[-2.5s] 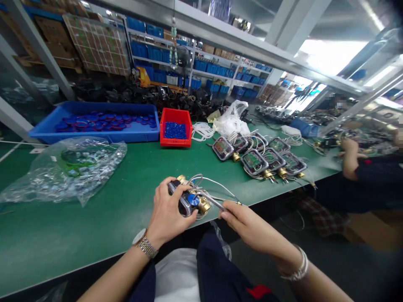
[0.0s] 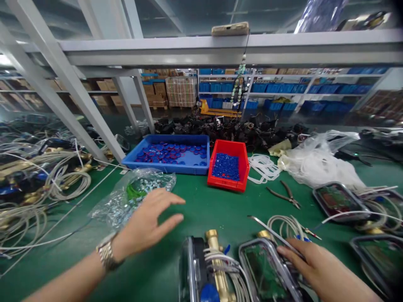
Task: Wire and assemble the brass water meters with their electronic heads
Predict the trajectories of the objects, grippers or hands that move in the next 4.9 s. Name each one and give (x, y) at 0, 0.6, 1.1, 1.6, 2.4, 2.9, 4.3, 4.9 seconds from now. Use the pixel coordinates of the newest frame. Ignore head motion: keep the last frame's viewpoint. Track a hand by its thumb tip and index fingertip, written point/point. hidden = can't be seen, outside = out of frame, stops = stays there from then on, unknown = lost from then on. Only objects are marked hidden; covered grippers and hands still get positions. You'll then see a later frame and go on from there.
metal hex key: (280, 239) (281, 238) (282, 237) (270, 238) outside outside outside outside
brass water meter with electronic head: (268, 270) (269, 270) (269, 270) (292, 291) (292, 291) (292, 291) (316, 298) (306, 285)
round blue cap: hidden hidden hidden (267, 263) outside outside outside outside
left hand: (179, 218)/(184, 204) (178, 155)/(175, 152) (198, 154)/(194, 157) (279, 274)/(267, 258) unknown

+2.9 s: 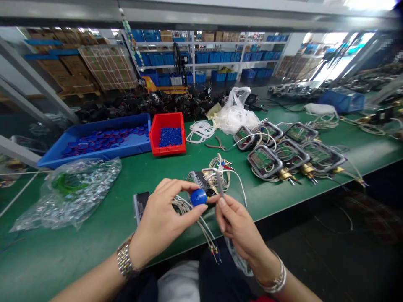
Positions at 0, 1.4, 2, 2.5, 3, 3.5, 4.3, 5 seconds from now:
metal hex key: (220, 186) (224, 185) (215, 190) (213, 188) (239, 201) (146, 182) (232, 230) (140, 175)
brass water meter with electronic head: (201, 183) (209, 188) (206, 186) (205, 186) (206, 188) (214, 202) (208, 189) (209, 200)
round blue cap: (199, 197) (210, 195) (211, 196) (211, 195) (210, 194) (210, 198) (211, 194) (206, 196)
left hand: (205, 210)/(199, 193) (214, 197)/(210, 192) (212, 196)/(209, 191) (210, 196)/(209, 190) (212, 197)/(208, 192) (206, 193)/(204, 191) (214, 200)/(207, 190) (206, 191)/(202, 180)
right hand: (218, 198)/(209, 203) (228, 185)/(224, 186) (215, 190)/(215, 192) (214, 192)/(214, 194) (250, 213)/(252, 200) (145, 185)/(155, 183) (246, 276)/(238, 272) (136, 186)/(150, 177)

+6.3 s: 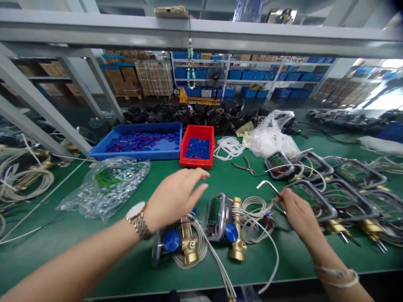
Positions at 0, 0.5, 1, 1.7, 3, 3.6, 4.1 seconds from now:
metal hex key: (273, 188) (283, 220) (286, 223) (288, 225) (281, 229) (186, 239) (188, 231)
left hand: (206, 187)/(209, 179) (208, 155)/(206, 152) (211, 150)/(208, 148) (163, 237)/(166, 231) (174, 235)/(179, 215) (170, 240)/(176, 214) (169, 240)/(166, 209)
right hand: (284, 189)/(278, 203) (282, 228)/(285, 231) (285, 228)/(287, 232) (286, 232)/(291, 233) (273, 251)/(265, 236) (195, 259)/(186, 244) (204, 255)/(190, 232)

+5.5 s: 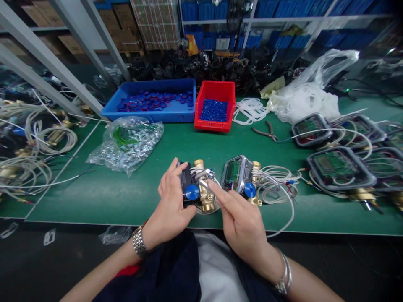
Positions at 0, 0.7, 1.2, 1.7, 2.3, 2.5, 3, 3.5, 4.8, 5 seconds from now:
metal hex key: (214, 181) (313, 189) (315, 188) (314, 189) (312, 189) (312, 188) (315, 190) (283, 202) (264, 191) (262, 191)
left hand: (189, 205)/(187, 167) (222, 117)/(219, 116) (222, 118)/(219, 114) unknown
right hand: (220, 205)/(203, 186) (317, 197)/(319, 187) (320, 195)/(316, 190) (319, 196)/(316, 192) (317, 197)/(315, 193) (318, 197)/(315, 194) (319, 197)/(315, 193) (290, 215)/(282, 198) (274, 214)/(266, 191) (278, 210)/(270, 190)

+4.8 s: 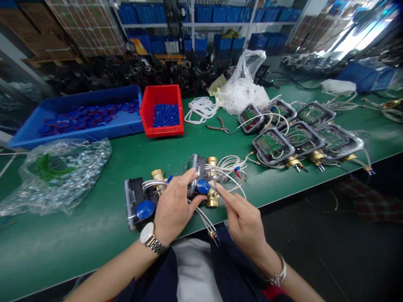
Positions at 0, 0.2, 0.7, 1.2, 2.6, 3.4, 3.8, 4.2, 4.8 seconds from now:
metal hex key: (215, 185) (211, 187) (305, 127) (272, 138) (211, 155) (228, 188) (238, 186) (237, 166) (246, 162)
brass water meter with electronic head: (145, 200) (145, 200) (145, 200) (74, 214) (90, 211) stops
brass water meter with electronic head: (203, 178) (202, 177) (199, 180) (159, 193) (148, 194) stops
brass water meter with electronic head: (275, 148) (275, 148) (275, 148) (257, 158) (196, 176) (203, 175) (203, 175) (214, 173) (217, 175)
round blue cap: (203, 186) (202, 187) (201, 187) (158, 202) (147, 204) stops
round blue cap: hidden hidden hidden hidden hidden (171, 205) (218, 198) (221, 174) (220, 177)
left hand: (204, 195)/(196, 169) (204, 195)/(202, 172) (201, 194)/(207, 167) (154, 208)/(156, 182) (118, 111)/(114, 108) (165, 208)/(175, 194) (217, 206)/(218, 186) (226, 182)/(223, 166) (224, 180)/(221, 172)
right hand: (227, 204)/(215, 186) (227, 200)/(216, 184) (300, 130)/(301, 132) (265, 143)/(264, 145) (202, 164)/(202, 163) (206, 204)/(205, 193) (221, 197)/(224, 196) (225, 169)/(231, 175) (240, 168)/(234, 172)

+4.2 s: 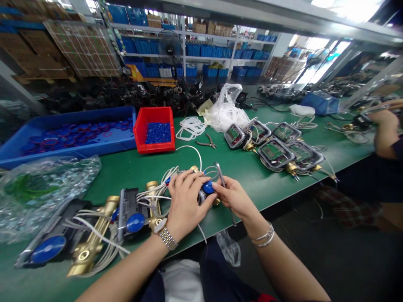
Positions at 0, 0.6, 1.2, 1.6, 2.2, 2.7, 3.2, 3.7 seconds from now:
metal hex key: (222, 180) (229, 175) (217, 182) (213, 185) (214, 185) (213, 189) stops
right hand: (212, 182)/(218, 188) (225, 181)/(221, 185) (223, 185)/(215, 180) (217, 185)/(209, 184) (218, 185)/(208, 184) (214, 188)/(208, 188) (212, 190)/(208, 191) (211, 190)/(205, 190)

